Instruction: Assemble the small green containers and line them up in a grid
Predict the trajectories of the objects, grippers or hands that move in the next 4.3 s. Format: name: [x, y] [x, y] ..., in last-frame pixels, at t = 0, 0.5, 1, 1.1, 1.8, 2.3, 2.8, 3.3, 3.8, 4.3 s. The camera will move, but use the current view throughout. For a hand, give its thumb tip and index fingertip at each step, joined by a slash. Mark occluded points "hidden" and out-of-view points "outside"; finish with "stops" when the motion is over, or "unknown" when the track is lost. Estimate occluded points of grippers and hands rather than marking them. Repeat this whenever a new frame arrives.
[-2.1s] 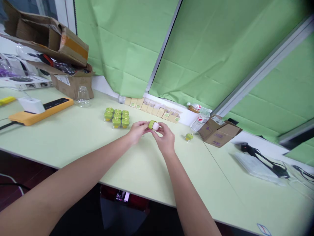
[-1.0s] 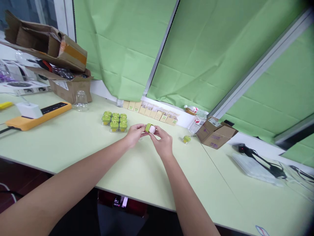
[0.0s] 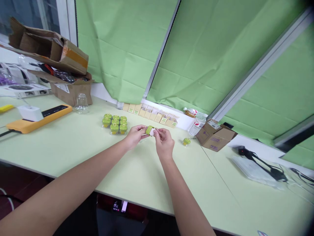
green lid with white insert: [150, 131] [150, 130] [151, 132] [151, 131] [151, 130] [151, 131] [151, 132] [148, 126] [143, 131] [143, 136]
left hand: [150, 127]/[149, 129] [149, 126]/[149, 128] [150, 130]/[150, 130] [150, 131]/[151, 129] [150, 131]/[152, 130] [150, 133]/[153, 131] [149, 131]/[151, 131] [145, 124]/[146, 125] [143, 128]/[146, 130] [143, 134]/[146, 136]
right hand: [156, 132]/[157, 130] [157, 131]/[159, 130] [153, 134]/[153, 129] [154, 135]/[153, 130] [155, 135]/[153, 132] [155, 135]/[153, 134] [153, 134]/[155, 139] [153, 136]/[153, 138] [150, 140]/[151, 137] [141, 143]/[145, 137]

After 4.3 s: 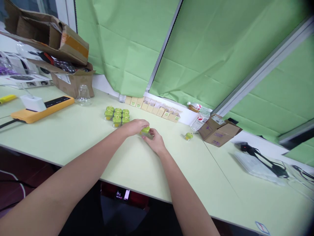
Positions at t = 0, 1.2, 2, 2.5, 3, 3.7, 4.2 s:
green lid with white insert: [146, 129] [152, 139] [150, 140] [150, 137] stops
small clear plastic cup: [144, 134] [150, 143] [150, 143] [151, 142] stops
left hand: [146, 127]/[149, 129] [152, 136]/[155, 141] [154, 138]/[154, 135] [154, 141]/[152, 141] [154, 144]/[154, 139] stops
right hand: [144, 136]/[148, 130] [151, 144]/[149, 137] [152, 137]/[151, 137] [152, 135]/[152, 136] stops

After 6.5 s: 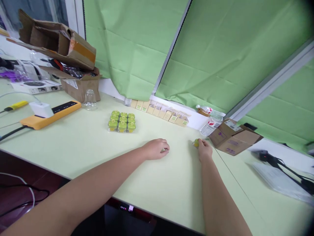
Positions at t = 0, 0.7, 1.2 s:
green lid with white insert: [197, 142] [159, 144] [173, 145]
small clear plastic cup: [195, 145] [158, 147] [160, 144]
left hand: [168, 150]/[169, 152] [165, 149]/[165, 140] [161, 146]/[162, 137]
right hand: [198, 140]/[199, 141] [160, 138]/[160, 140] [174, 137]/[172, 138]

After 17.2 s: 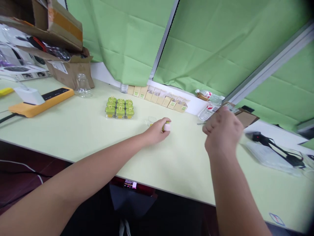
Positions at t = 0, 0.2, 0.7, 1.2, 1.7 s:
green lid with white insert: [166, 127] [166, 120] [161, 117] [166, 122] [166, 122]
left hand: [169, 132]/[171, 123] [168, 126]/[171, 115] [160, 121]/[165, 111] [160, 127]/[171, 116] [162, 129]/[175, 120]
right hand: [236, 111]/[232, 130] [193, 108]/[191, 119] [177, 116]/[171, 119] [161, 124]/[165, 125] [162, 124]/[168, 129]

